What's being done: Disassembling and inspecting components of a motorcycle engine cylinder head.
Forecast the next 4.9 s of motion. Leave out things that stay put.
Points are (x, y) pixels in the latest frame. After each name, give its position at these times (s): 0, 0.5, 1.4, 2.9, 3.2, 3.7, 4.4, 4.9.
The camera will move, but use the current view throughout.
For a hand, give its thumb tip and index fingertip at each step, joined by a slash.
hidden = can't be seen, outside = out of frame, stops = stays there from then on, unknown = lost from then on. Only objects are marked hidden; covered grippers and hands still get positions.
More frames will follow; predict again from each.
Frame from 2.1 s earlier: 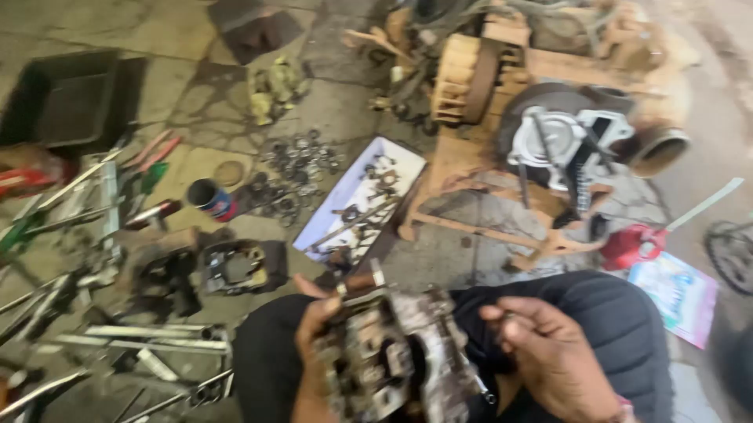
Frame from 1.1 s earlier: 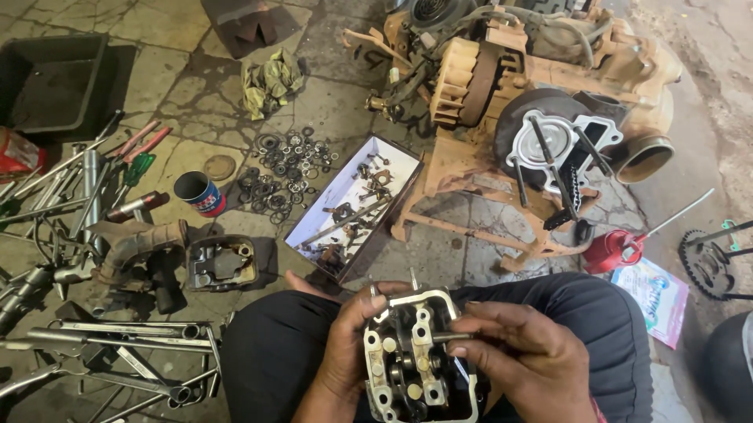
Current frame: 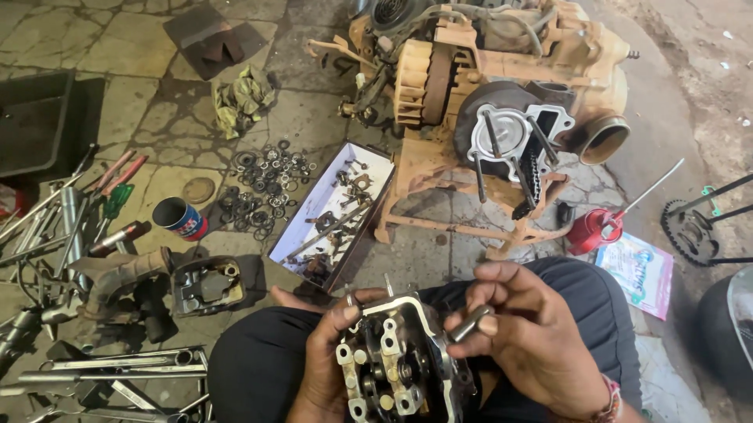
metal engine cylinder head: (398, 362) (402, 366) (400, 363) (375, 342) (377, 352) (387, 357) (400, 319) (415, 289)
short steel rocker shaft pin: (469, 323) (423, 348) hidden hidden hidden hidden hidden hidden
silver ring spanner: hidden hidden hidden hidden (515, 293) (433, 359) (474, 260) (434, 203)
left hand: (351, 306)/(385, 296) (355, 308)/(387, 297) (358, 308)/(389, 295) (311, 377)/(307, 360) (309, 335)/(297, 308) (317, 367)/(320, 329) (333, 318)/(338, 250) (363, 316)/(392, 267)
right hand: (487, 323)/(479, 276) (439, 355)/(447, 340) (434, 359)/(432, 346) (470, 353)/(459, 334) (544, 319)/(537, 309) (482, 390)/(471, 360) (469, 288)/(451, 284) (438, 224)/(426, 227)

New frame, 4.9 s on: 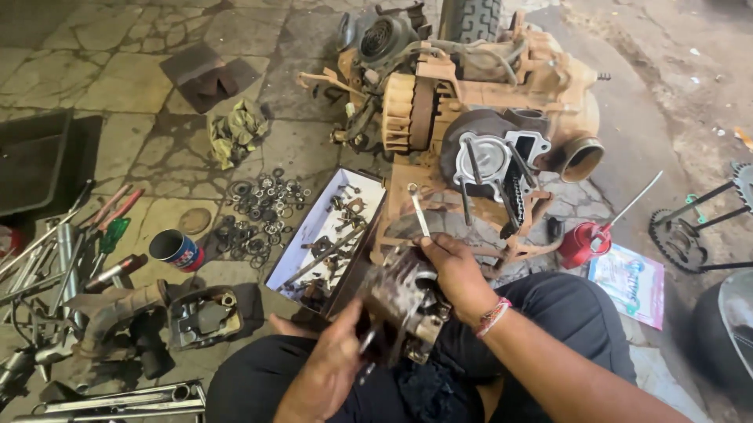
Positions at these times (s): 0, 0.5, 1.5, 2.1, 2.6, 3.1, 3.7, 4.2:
metal engine cylinder head: (402, 308) (380, 300) (364, 275) (366, 256) (365, 248) (372, 260) stops
silver ring spanner: (421, 221) (351, 220) (420, 293) (356, 395) (407, 326) (431, 294) (423, 308) (418, 295)
left hand: (348, 339)/(379, 287) (379, 290)/(368, 286) (367, 264)/(353, 265) (378, 250)/(359, 255) (377, 234)/(358, 249) (379, 250)/(362, 257) (382, 248)/(360, 259) (384, 249)/(368, 263)
right hand: (425, 242)/(414, 244) (366, 237)/(369, 236) (433, 304)/(428, 312) (516, 394)/(482, 357) outside (432, 308)/(427, 317) (423, 309)/(423, 319) (420, 307)/(416, 315)

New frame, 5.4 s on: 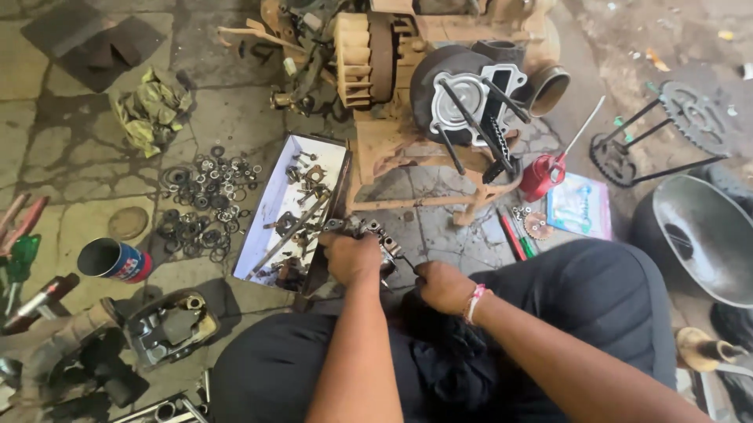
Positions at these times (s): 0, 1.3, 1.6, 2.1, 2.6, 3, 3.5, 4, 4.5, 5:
silver ring spanner: (414, 269) (412, 274) (412, 278) (412, 280) (406, 284) (410, 279) (408, 281) (408, 270) stops
left hand: (369, 232)/(331, 240) (384, 231)/(331, 225) (373, 223)/(337, 224) (374, 231)/(340, 229) (367, 227)/(333, 226) (370, 227)/(336, 224) (370, 226)/(325, 218) (368, 223)/(329, 222) (369, 220)/(328, 214) (365, 226)/(328, 222)
right hand: (420, 281)/(421, 280) (423, 288)/(422, 283) (420, 301)/(422, 286) (414, 309)/(419, 281) (413, 315)/(414, 285) (411, 306)/(416, 277) (420, 302)/(416, 282) (417, 301)/(416, 275) (410, 292)/(413, 288) (405, 287)/(415, 269)

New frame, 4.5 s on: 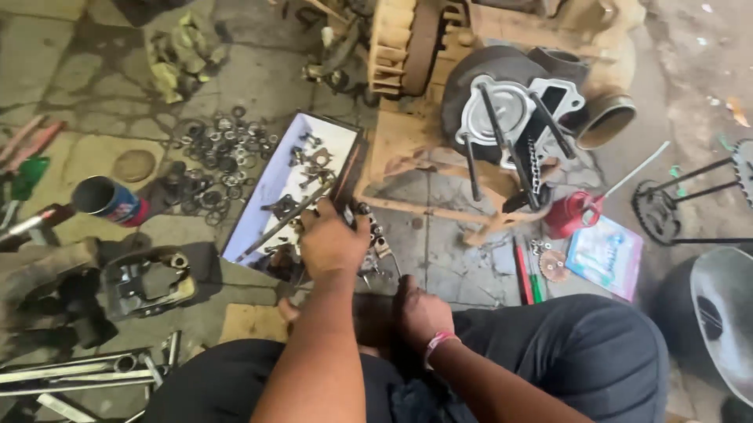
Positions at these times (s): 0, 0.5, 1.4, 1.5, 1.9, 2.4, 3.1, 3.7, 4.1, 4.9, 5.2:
silver ring spanner: (399, 271) (401, 270) (400, 262) (400, 259) (411, 280) (396, 268) (410, 292) (415, 279) (414, 270) stops
right hand: (402, 294)/(406, 289) (398, 288)/(412, 270) (409, 285)/(404, 250) (409, 282)/(403, 250) (394, 264)/(393, 261) (405, 288)/(399, 255) (396, 270)/(389, 271) (406, 259)/(402, 258) (394, 251)/(392, 252) stops

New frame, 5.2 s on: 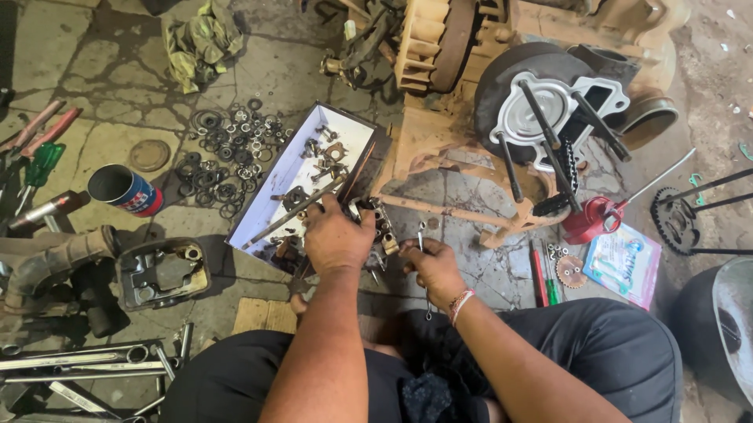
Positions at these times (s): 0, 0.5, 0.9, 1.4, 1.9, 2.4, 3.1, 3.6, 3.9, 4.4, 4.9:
silver ring spanner: (425, 270) (444, 284) (407, 224) (394, 238) (404, 233) (398, 230) (405, 232) (400, 228) (412, 229) (430, 277) (430, 277)
right hand: (406, 251)/(403, 247) (425, 270)/(419, 258) (412, 236)/(410, 223) (405, 242)/(398, 221) (405, 246)/(413, 239) (401, 241)/(407, 238) (409, 243)/(417, 240) (406, 240)/(405, 222) (413, 244)/(417, 231) (386, 207)/(387, 213) (377, 204)/(380, 206)

